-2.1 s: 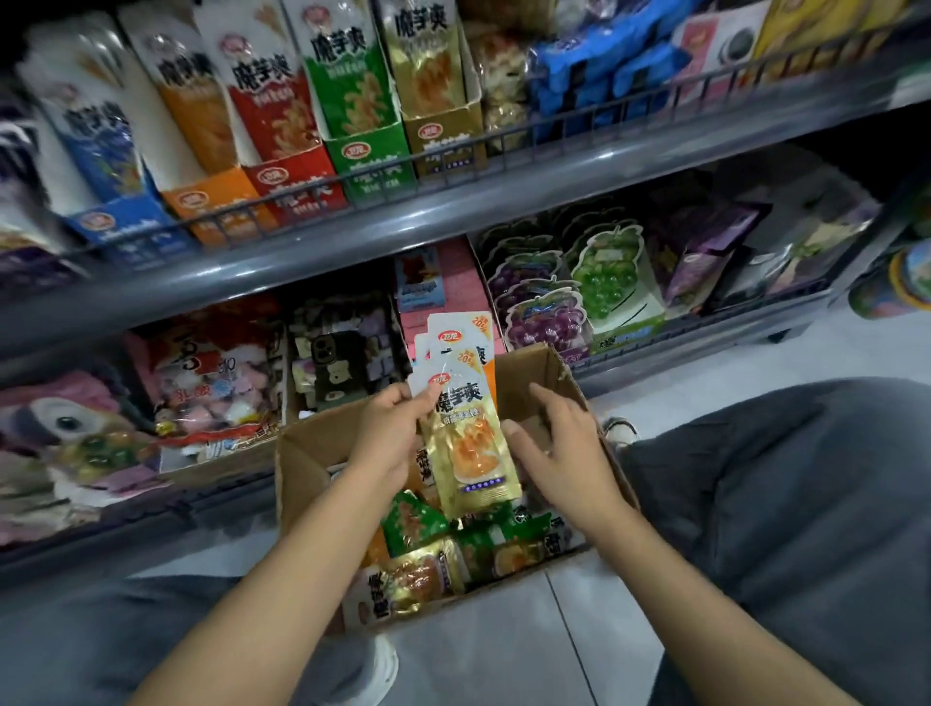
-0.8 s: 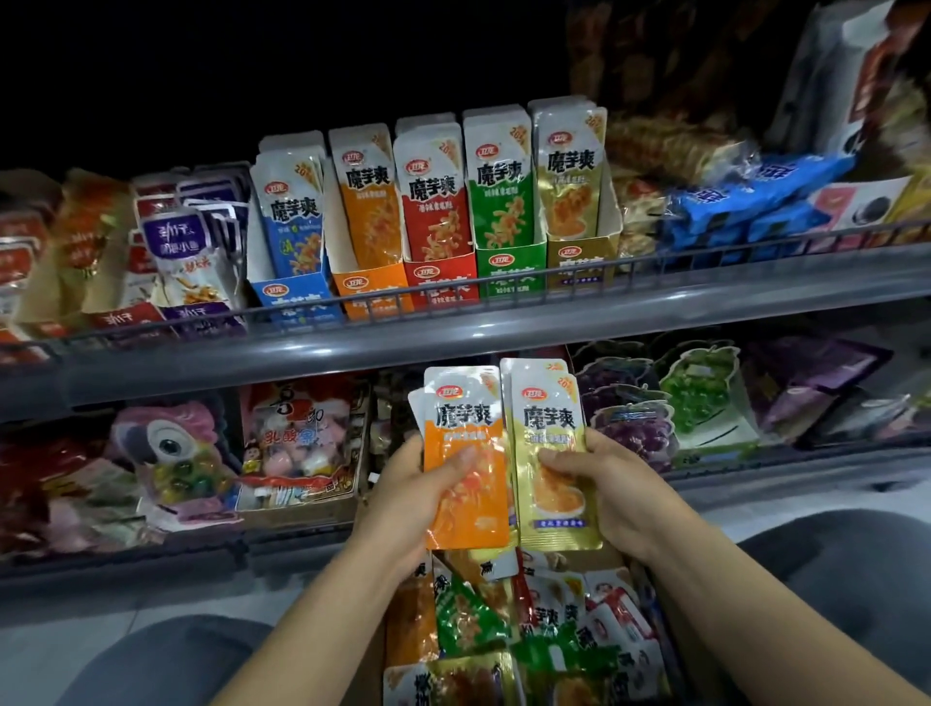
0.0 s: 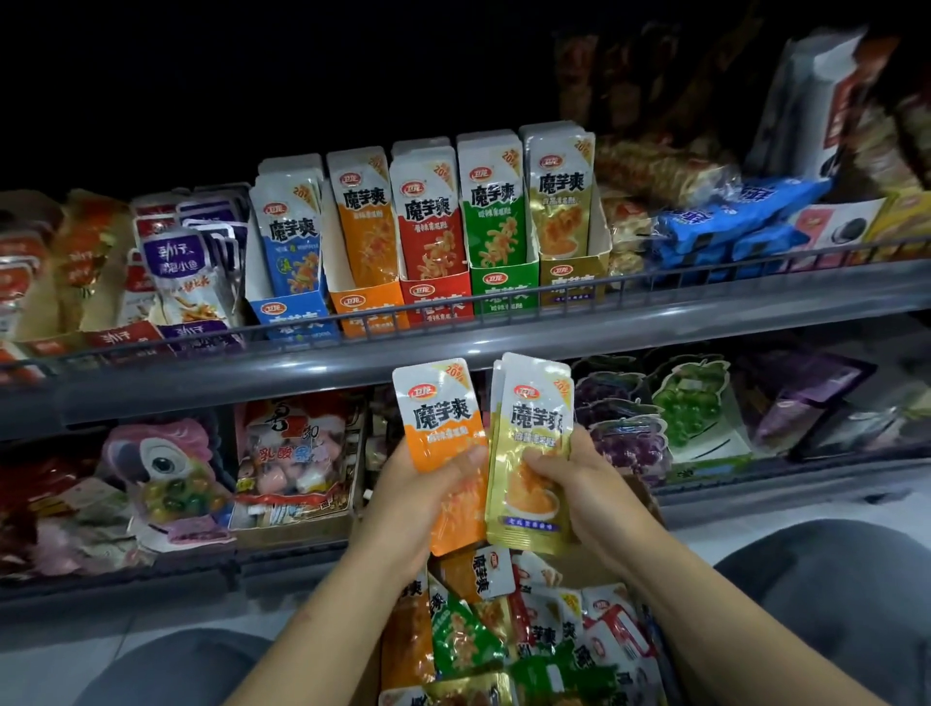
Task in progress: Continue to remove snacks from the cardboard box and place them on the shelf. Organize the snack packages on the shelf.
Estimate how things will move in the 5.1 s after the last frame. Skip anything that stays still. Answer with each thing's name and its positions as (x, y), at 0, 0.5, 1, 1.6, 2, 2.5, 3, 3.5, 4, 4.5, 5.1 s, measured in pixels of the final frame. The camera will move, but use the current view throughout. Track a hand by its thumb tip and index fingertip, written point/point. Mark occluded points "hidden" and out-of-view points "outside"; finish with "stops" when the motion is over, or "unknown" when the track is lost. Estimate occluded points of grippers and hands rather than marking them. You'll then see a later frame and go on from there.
gold konjac snack packets: (529, 453) (474, 379) (505, 274) (562, 203) (558, 206) (562, 197) stops
orange konjac snack packets: (445, 453) (384, 383) (405, 326) (463, 260) (480, 264) (405, 224) (345, 169) (363, 218) stops
left hand: (491, 455)/(476, 427) (446, 400)/(424, 364) (427, 313)/(430, 297) (468, 229)/(473, 226) (480, 232)/(481, 234) (403, 204)/(390, 184) (342, 141)/(335, 142) (355, 187)/(344, 170) (364, 182)/(351, 135) (488, 422)/(491, 380) (577, 608)/(572, 581)
right hand: (516, 455)/(520, 431) (458, 365)/(469, 339) (493, 241)/(507, 205) (571, 188)/(574, 153) (586, 180)/(574, 137) (498, 237)/(482, 197) (411, 303)/(397, 267) (410, 313)/(400, 272) (412, 320)/(402, 274) (556, 475)/(548, 427) (669, 631)/(679, 563)

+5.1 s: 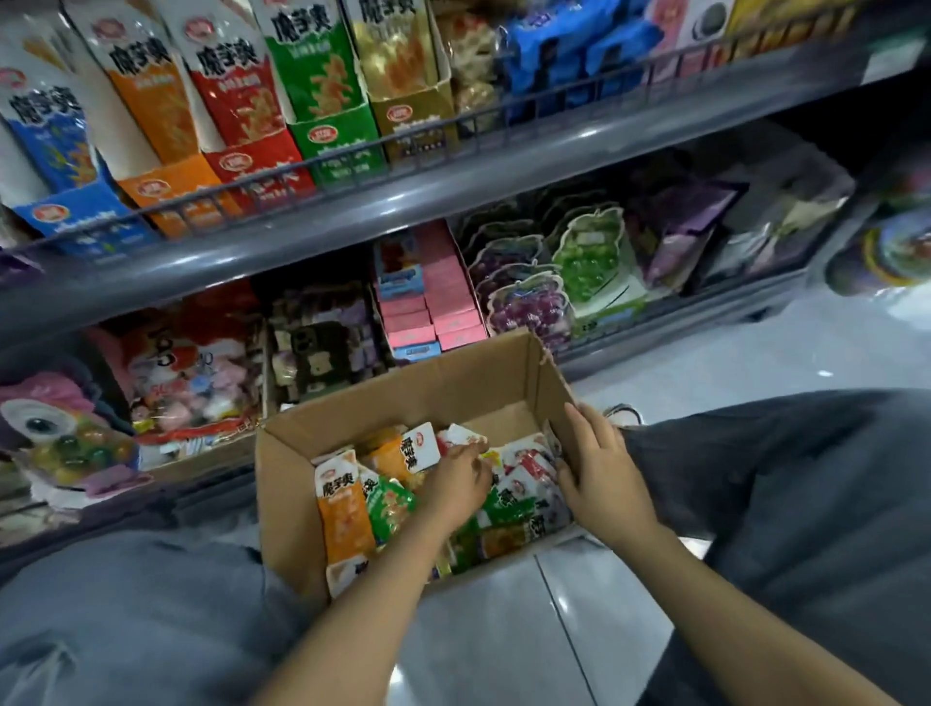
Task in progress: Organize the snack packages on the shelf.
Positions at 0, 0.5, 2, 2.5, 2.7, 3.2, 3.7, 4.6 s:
green konjac snack packets: (509, 492) (504, 506) (431, 394) (416, 403) (418, 399) (437, 369) (402, 360) (374, 333)
red konjac snack packets: hidden hidden (409, 306) (366, 308) (349, 319) (300, 376) (320, 386) (329, 369)
left hand: (489, 460)/(486, 439) (533, 476)/(509, 457) (403, 336)/(399, 344) (357, 340)/(389, 344) (358, 342)/(387, 348) (275, 315)/(311, 303) (366, 370)/(366, 360) (357, 327)/(374, 336)
right hand: (561, 458)/(567, 401) (555, 463)/(571, 402) (418, 408)/(428, 388) (420, 405)/(410, 389) (425, 406)/(417, 394) (460, 352)/(447, 346) (422, 365)/(419, 347) (389, 318)/(385, 290)

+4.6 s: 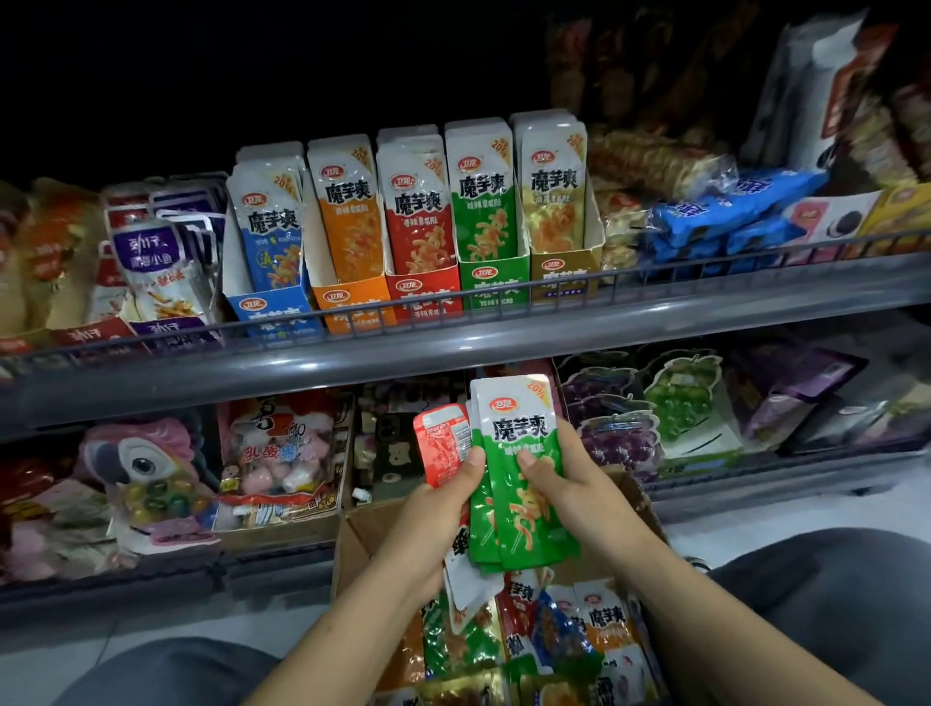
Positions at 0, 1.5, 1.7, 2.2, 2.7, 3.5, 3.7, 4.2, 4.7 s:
green konjac snack packets: (521, 470) (481, 188) (481, 193) (465, 177) stops
red konjac snack packets: (454, 488) (410, 313) (416, 313) (414, 321) (442, 310) (471, 274) (473, 278) (452, 301) (447, 297)
left hand: (488, 451)/(502, 463) (393, 220)/(446, 251) (398, 222)/(454, 253) (404, 231)/(451, 258) (427, 258)/(418, 243) (482, 293)/(488, 244) (480, 278)/(497, 248) (418, 259)/(390, 225) (422, 296)/(418, 267)
right hand: (519, 448)/(518, 419) (484, 190)/(496, 152) (487, 204)/(500, 130) (474, 185)/(474, 179) (469, 272)/(458, 268) (526, 219)/(490, 269) (500, 266)/(484, 278) (475, 308)/(460, 308) (494, 264)/(488, 254)

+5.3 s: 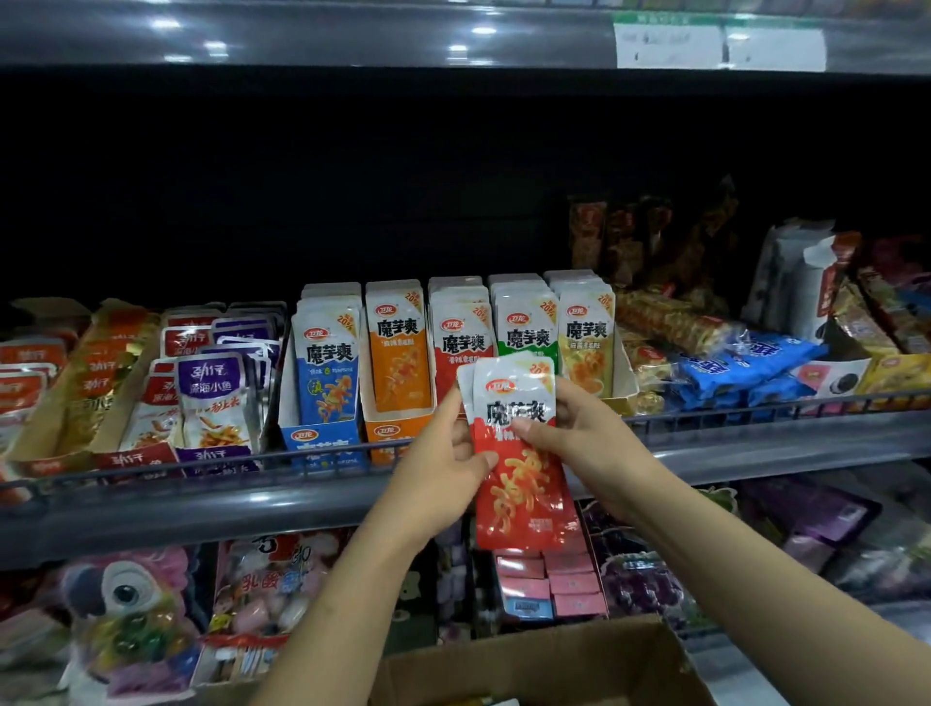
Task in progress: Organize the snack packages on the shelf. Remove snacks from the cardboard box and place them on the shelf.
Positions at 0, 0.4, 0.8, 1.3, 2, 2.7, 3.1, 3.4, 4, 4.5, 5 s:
red konjac snack packets: (516, 451) (494, 316) (464, 360) (467, 362) (452, 349) stops
left hand: (498, 445)/(481, 372) (466, 428)/(449, 374) (461, 458)/(448, 408) (457, 465)/(449, 411) (547, 650)/(527, 574) outside outside outside outside outside outside
right hand: (509, 421)/(507, 389) (487, 284)/(513, 257) (453, 358)/(462, 298) (465, 363)/(467, 285) (597, 656)/(589, 605) outside outside outside outside outside outside

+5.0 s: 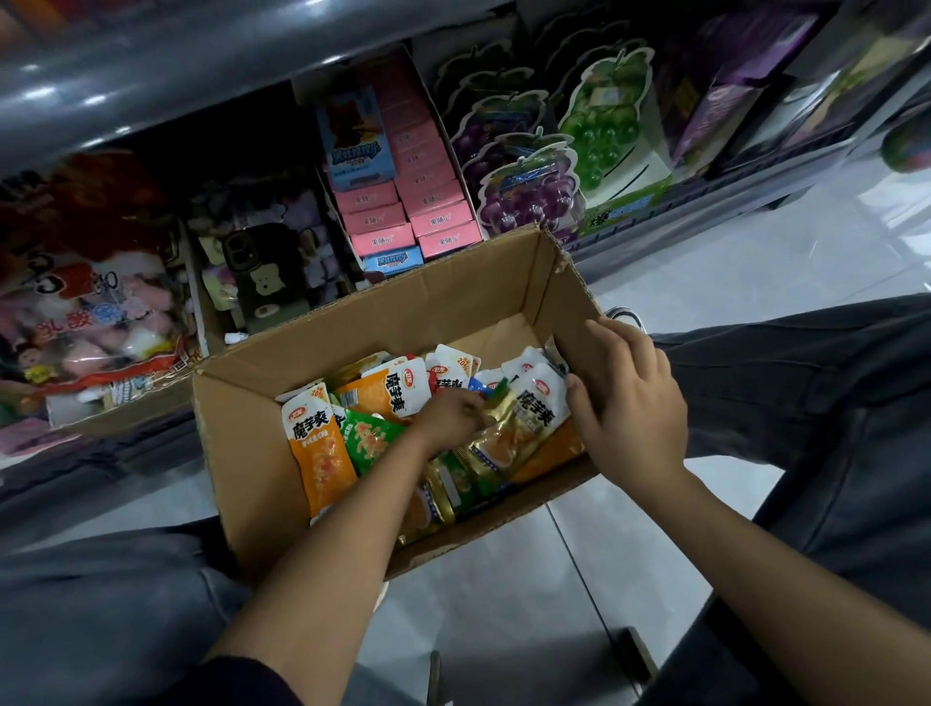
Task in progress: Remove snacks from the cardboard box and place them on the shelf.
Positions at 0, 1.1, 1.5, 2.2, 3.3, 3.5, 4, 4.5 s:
gold konjac snack packets: (512, 426) (459, 320) (432, 243) outside outside stops
green konjac packet with yellow corner: (492, 399) (340, 272) (294, 194) outside outside outside outside outside
left hand: (492, 419)/(490, 426) (400, 340)/(406, 313) (367, 253)/(385, 234) outside outside outside outside outside
right hand: (568, 370)/(592, 323) (469, 325)/(458, 285) (427, 250)/(411, 224) outside outside outside (362, 4)/outside (381, 13)/outside

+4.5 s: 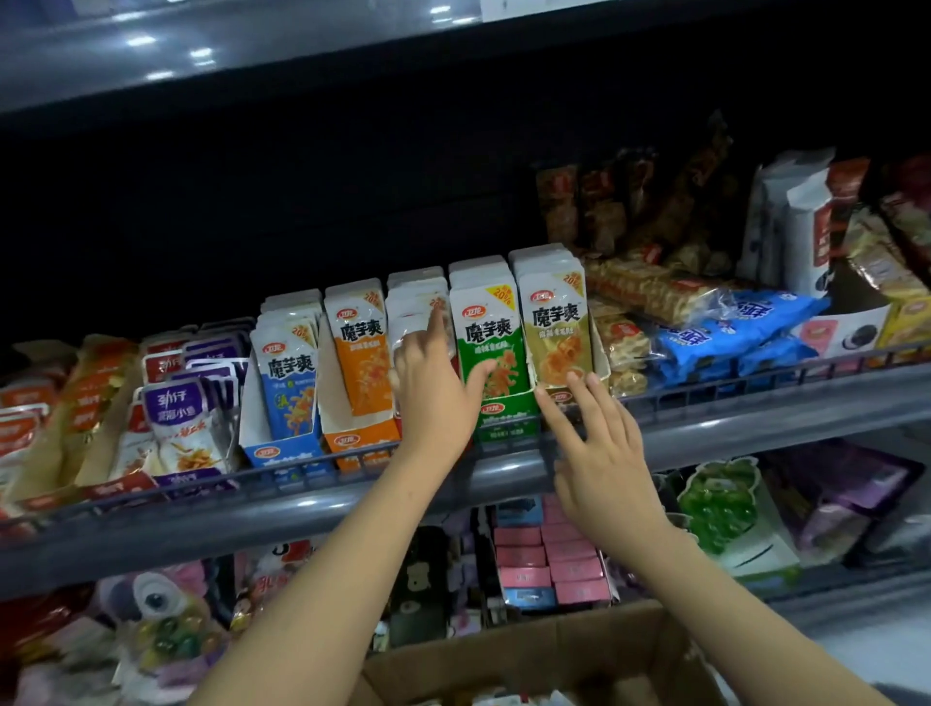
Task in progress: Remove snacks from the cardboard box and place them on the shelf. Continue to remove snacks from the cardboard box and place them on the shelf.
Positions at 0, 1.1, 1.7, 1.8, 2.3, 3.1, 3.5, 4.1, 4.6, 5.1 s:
bunch of gold, orange and green snack packets: hidden outside outside outside outside (503, 705) (493, 690) outside outside outside
left hand: (491, 351)/(435, 300) outside outside outside outside (494, 669)/(474, 666) (478, 667)/(492, 658) outside/(515, 690) outside/(491, 670) (505, 696)/(489, 653)
right hand: (565, 473)/(548, 389) outside outside outside outside outside/(553, 660) outside/(515, 685) outside/(527, 624) (554, 669)/(565, 662) (531, 661)/(512, 637)

